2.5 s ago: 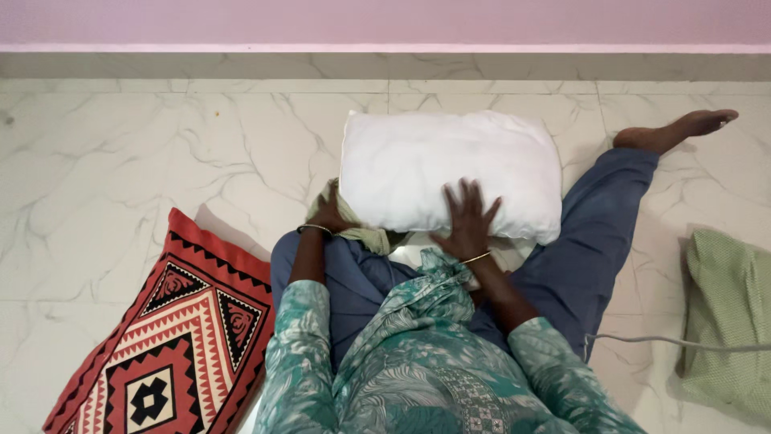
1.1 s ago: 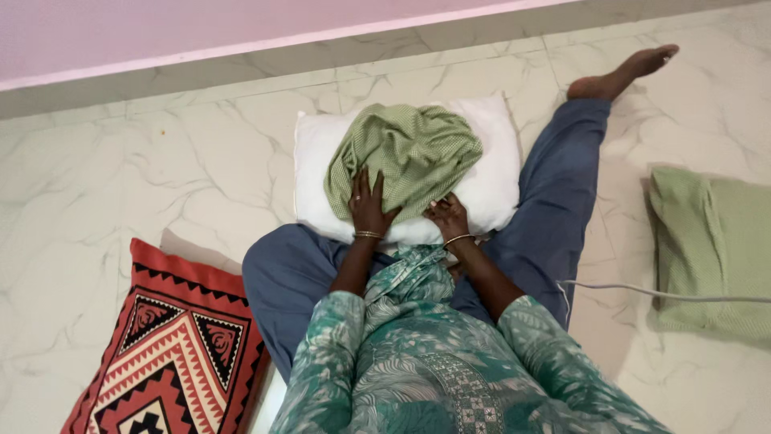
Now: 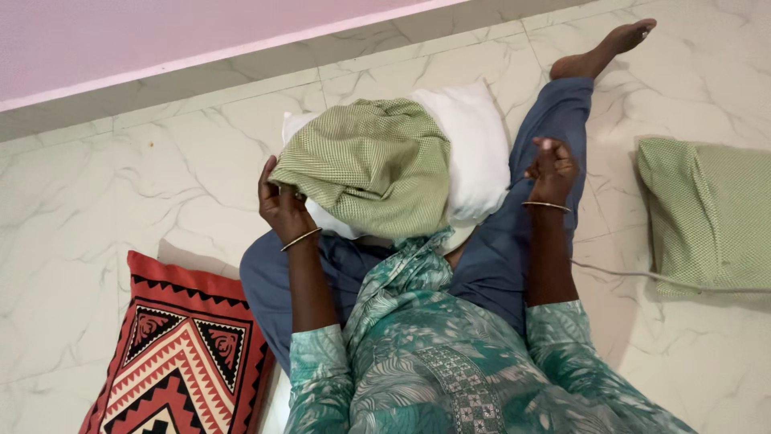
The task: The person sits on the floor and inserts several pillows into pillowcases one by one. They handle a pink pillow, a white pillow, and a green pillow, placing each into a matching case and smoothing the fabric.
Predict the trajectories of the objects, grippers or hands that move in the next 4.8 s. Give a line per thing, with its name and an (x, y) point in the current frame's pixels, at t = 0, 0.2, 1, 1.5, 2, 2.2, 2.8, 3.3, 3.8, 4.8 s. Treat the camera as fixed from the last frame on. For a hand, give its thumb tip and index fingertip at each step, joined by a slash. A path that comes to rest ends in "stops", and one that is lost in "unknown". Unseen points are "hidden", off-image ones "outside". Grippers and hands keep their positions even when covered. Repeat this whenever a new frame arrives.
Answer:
green checked pillowcase: (373, 166) (375, 167) (412, 191) (407, 217) (361, 44) (395, 125) (405, 171) (396, 176) (391, 165) (392, 166)
left hand: (292, 179)/(280, 164) (329, 185)/(294, 168) (258, 193)/(265, 195) (250, 208)/(259, 219) (56, 155)/(76, 164) (191, 255)/(201, 264) (282, 165)/(264, 152) (262, 187)/(253, 180) (248, 133)/(221, 111) (271, 186)/(269, 184)
right hand: (539, 148)/(533, 148) (440, 202)/(458, 178) (577, 107)/(565, 111) (531, 173)/(536, 166) outside (668, 119)/(657, 117) (526, 154)/(535, 140) (506, 168)/(522, 138) (509, 174)/(514, 139) (480, 146)/(491, 106)

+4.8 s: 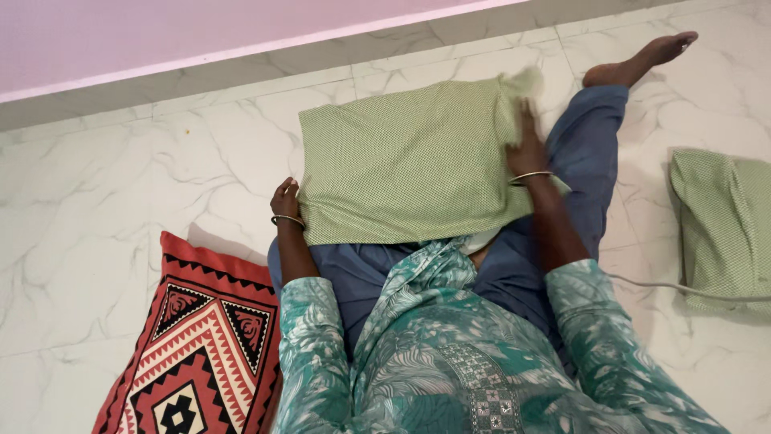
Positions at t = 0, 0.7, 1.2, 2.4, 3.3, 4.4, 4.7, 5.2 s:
white pillow: (434, 133) (434, 133) (434, 133) (434, 133) (518, 90) (511, 112) stops
green checked pillowcase: (416, 163) (399, 154) (392, 157) (404, 142) (404, 119) (399, 119) stops
left hand: (295, 176)/(292, 174) (313, 173)/(300, 170) (379, 174)/(374, 162) (440, 230)/(443, 215) (352, 183)/(334, 184) (294, 183)/(290, 189) (313, 180)/(308, 185) (315, 179)/(315, 183)
right hand: (507, 147)/(521, 107) (483, 207)/(501, 186) (481, 231)/(501, 194) (480, 69)/(486, 53) (521, 141)/(544, 131) (481, 174)/(488, 164) (473, 179)/(477, 179) (469, 181)/(479, 172)

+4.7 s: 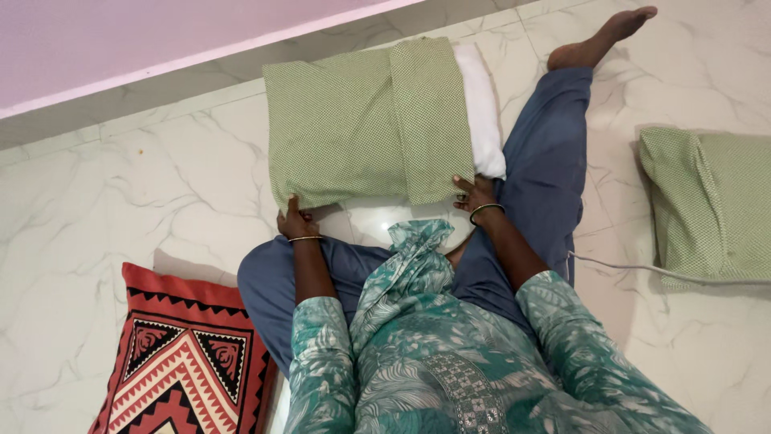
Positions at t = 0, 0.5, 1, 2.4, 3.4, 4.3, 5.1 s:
green checked pillowcase: (367, 124) (371, 121) (375, 140) (379, 78) (368, 125) (372, 125) (369, 117)
left hand: (291, 195)/(286, 200) (293, 194)/(293, 197) (279, 197)/(284, 188) (155, 71)/(161, 61) (272, 199)/(271, 197) (284, 192)/(286, 197) (296, 192)/(295, 193)
right hand: (453, 180)/(457, 179) (449, 183)/(459, 172) (472, 184)/(473, 165) outside (467, 163)/(466, 152) (468, 166)/(470, 168) (458, 153)/(460, 152)

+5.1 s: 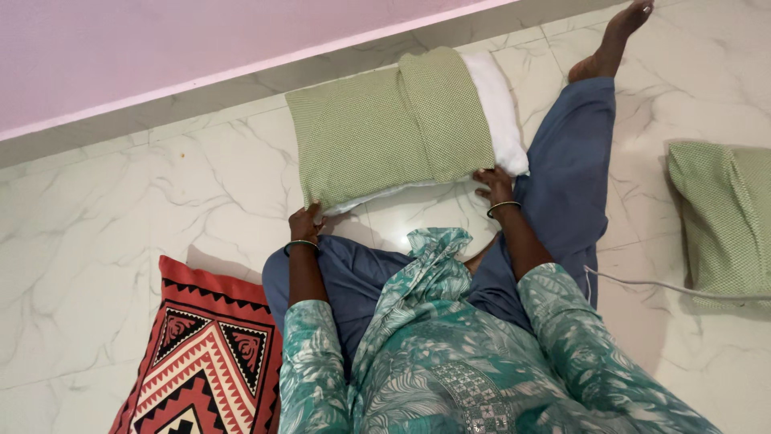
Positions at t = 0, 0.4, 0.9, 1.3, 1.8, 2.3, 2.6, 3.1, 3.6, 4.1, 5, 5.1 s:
green checked pillowcase: (390, 130) (395, 125) (389, 132) (385, 136) (389, 147) (386, 154) (391, 156) (403, 163) (400, 164) (400, 154) stops
left hand: (317, 201)/(316, 203) (336, 201)/(332, 209) (323, 191)/(331, 210) (328, 203)/(321, 219) (320, 208)/(284, 200) (297, 202)/(287, 189) (314, 211)/(293, 198) (369, 158)/(344, 141) (341, 176)/(316, 172) (367, 193)/(338, 176) (381, 202)/(343, 194) (390, 201)/(385, 192)
right hand: (478, 167)/(480, 165) (484, 156)/(475, 170) (476, 167)/(478, 167) (477, 178)/(477, 177) (486, 199)/(488, 194) (470, 155)/(472, 125) (481, 164)/(485, 135) (417, 147)/(417, 112) (424, 149)/(443, 117) (509, 170)/(521, 151) (504, 168)/(522, 144) (502, 170)/(520, 145)

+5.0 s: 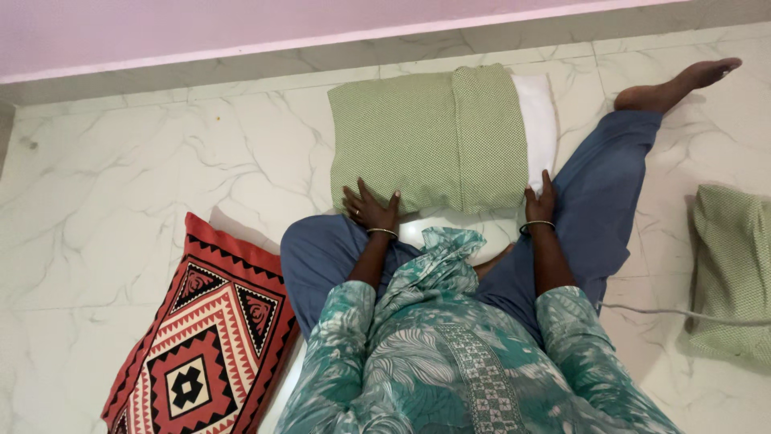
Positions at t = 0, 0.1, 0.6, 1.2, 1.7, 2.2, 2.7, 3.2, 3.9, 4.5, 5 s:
white pillow: (538, 130) (536, 131) (533, 134) (538, 128) (548, 133) (558, 118) (551, 118) (536, 131) stops
green checked pillowcase: (429, 142) (426, 145) (426, 145) (426, 145) (430, 141) (434, 124) (427, 129) stops
left hand: (397, 195)/(361, 180) (406, 195)/(402, 185) (564, 385)/(597, 390) (408, 219)/(434, 224) (377, 184)/(381, 186) (384, 177)/(389, 185) (432, 248)/(437, 240) (435, 225)/(430, 215) (389, 193)/(382, 176) (426, 204)/(426, 192) (423, 230)/(420, 225)
right hand: (523, 181)/(544, 161) (521, 183)/(543, 162) (522, 185)/(542, 161) (519, 183)/(541, 159) (525, 183)/(544, 166) (526, 179)/(552, 160) (522, 176)/(548, 159) (511, 184)/(547, 170) (462, 219)/(474, 222) (468, 213)/(477, 201) (446, 242)/(452, 241)

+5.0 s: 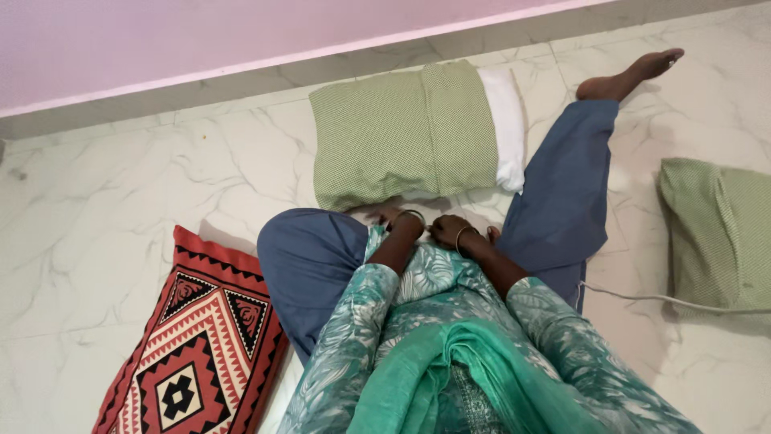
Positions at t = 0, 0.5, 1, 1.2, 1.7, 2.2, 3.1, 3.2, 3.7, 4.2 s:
white pillow: (506, 127) (506, 127) (513, 125) (512, 134) (511, 149) (506, 148) (524, 155) stops
green checked pillowcase: (405, 133) (405, 133) (405, 147) (398, 143) (402, 157) (399, 158) (412, 169) stops
left hand: (410, 230)/(406, 225) (411, 240)/(406, 240) (358, 197)/(327, 173) (370, 221)/(337, 171) (343, 215)/(341, 178) (345, 228)/(343, 190) (388, 189)/(370, 167) (388, 189)/(369, 167) (382, 189)/(364, 169) (394, 205)/(368, 183)
right hand: (433, 240)/(439, 238) (437, 226)/(440, 225) (487, 170)/(512, 152) (446, 143)/(476, 108) (425, 170)/(435, 143) (424, 178)/(436, 150) (444, 175)/(454, 147) (445, 175)/(454, 148) (462, 195)/(467, 169) (461, 194)/(467, 169)

